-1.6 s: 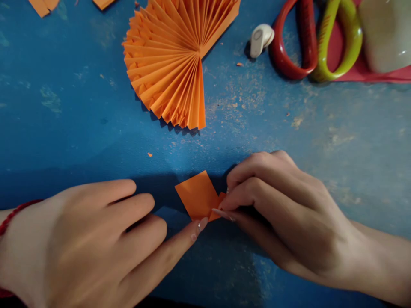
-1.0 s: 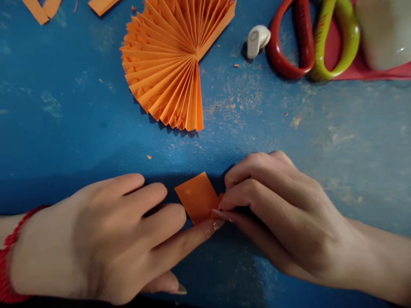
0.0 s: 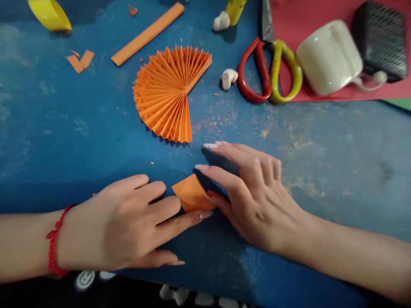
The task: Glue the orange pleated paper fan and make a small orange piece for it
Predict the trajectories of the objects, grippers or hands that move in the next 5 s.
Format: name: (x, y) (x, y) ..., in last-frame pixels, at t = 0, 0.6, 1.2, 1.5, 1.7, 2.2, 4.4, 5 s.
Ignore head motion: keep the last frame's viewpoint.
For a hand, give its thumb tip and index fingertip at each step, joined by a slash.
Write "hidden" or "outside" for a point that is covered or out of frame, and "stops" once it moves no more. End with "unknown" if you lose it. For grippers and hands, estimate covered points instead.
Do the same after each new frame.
small orange paper piece: (209, 200) (212, 198) (213, 202) (209, 201) (211, 204) (188, 202) (156, 99) (171, 203)
left hand: (181, 255)/(204, 213) (196, 272)/(210, 209) (197, 279)/(219, 209) (190, 266)/(217, 209) (186, 258)/(209, 212) (201, 216)/(175, 181) (151, 117)/(156, 92) (180, 198)/(182, 184)
right hand: (215, 192)/(202, 172) (209, 194)/(194, 160) (216, 196)/(199, 177) (213, 201)/(210, 194) (210, 207)/(216, 203) (194, 200)/(197, 182) unknown

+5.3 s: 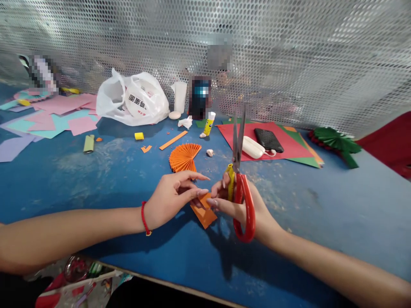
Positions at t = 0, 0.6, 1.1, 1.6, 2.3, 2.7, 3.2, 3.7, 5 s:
scissors with red and yellow handles: (239, 178) (236, 180) (242, 175) (239, 175) (219, 195) stops
small orange paper piece: (204, 200) (203, 204) (205, 201) (197, 176) (183, 159) (187, 163) stops
left hand: (208, 192)/(208, 182) (211, 215)/(208, 186) (210, 212)/(202, 207) (202, 183)/(198, 189) (186, 163)/(187, 167) (189, 167)/(191, 170) (189, 166)/(191, 171) (189, 168)/(192, 172) (188, 168)/(192, 169)
right hand: (208, 200)/(224, 188) (208, 207)/(222, 192) (214, 200)/(228, 187) (216, 192)/(218, 190) (206, 209)/(218, 215) (205, 213)/(211, 216) (207, 213)/(214, 219) stops

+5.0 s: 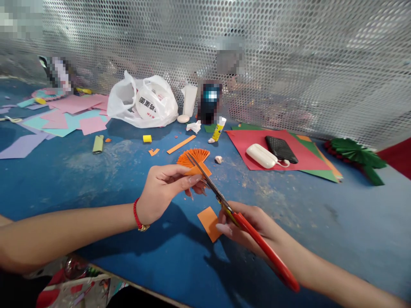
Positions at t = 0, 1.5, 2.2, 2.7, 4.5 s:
scissors with red and yellow handles: (231, 212) (251, 195) (250, 168) (249, 176) (249, 176)
small orange paper piece: (199, 171) (195, 173) (203, 194) (213, 218) (211, 212)
left hand: (199, 178)/(203, 178) (200, 179)/(201, 184) (212, 199)/(209, 203) (222, 212)/(204, 225) (211, 218)/(205, 219)
right hand: (215, 229)/(224, 234) (230, 212)/(244, 222) (251, 176)/(260, 181) (223, 234)/(213, 230) (225, 222)/(214, 222)

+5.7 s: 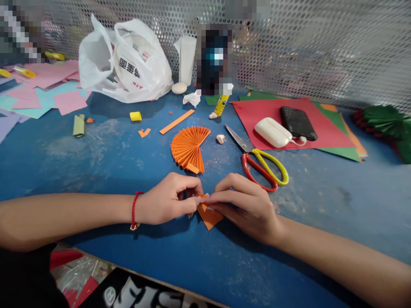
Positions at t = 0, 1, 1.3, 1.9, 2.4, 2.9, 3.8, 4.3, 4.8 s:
left hand: (203, 201)/(199, 206) (202, 200)/(198, 207) (203, 201)/(200, 208) (202, 201)/(203, 207) (205, 205)/(204, 210) (212, 211)/(199, 218) (217, 209)/(198, 220) (212, 206)/(196, 220) (214, 206)/(199, 217)
right hand: (210, 202)/(205, 200) (212, 198)/(206, 202) (208, 197)/(209, 199) (209, 194)/(211, 198) (207, 195)/(211, 200) (208, 198)/(210, 205) (208, 201)/(209, 198) (210, 204)/(223, 192) (212, 201)/(234, 182)

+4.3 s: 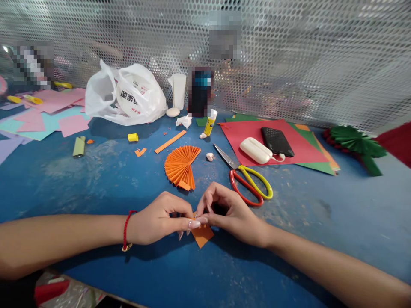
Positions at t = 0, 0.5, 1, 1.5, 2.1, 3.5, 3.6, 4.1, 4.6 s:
left hand: (202, 222)/(187, 237) (203, 222)/(190, 233) (203, 222)/(188, 234) (203, 232)/(187, 242) (204, 229)/(195, 232) (197, 207)/(184, 227) (198, 209)/(184, 229) (202, 213)/(186, 232) (196, 219)/(187, 233)
right hand: (199, 220)/(211, 208) (200, 217)/(221, 198) (205, 200)/(223, 190) (201, 220)/(202, 232) (206, 223)/(205, 229) (207, 217)/(200, 216) (207, 220)/(199, 219) (205, 222)/(198, 223) (205, 217)/(199, 222)

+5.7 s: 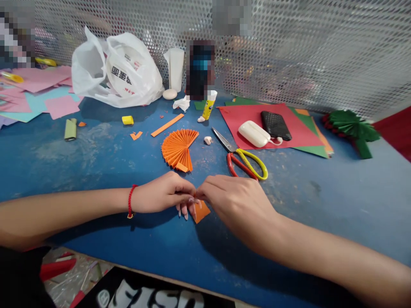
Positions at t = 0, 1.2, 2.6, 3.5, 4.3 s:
left hand: (202, 201)/(195, 212) (199, 199)/(191, 205) (188, 210)/(184, 214) (197, 207)/(192, 199) (198, 205)/(192, 198)
right hand: (207, 196)/(204, 202) (189, 186)/(196, 198) (184, 208)/(195, 209) (181, 197)/(196, 199) (182, 200)/(197, 199)

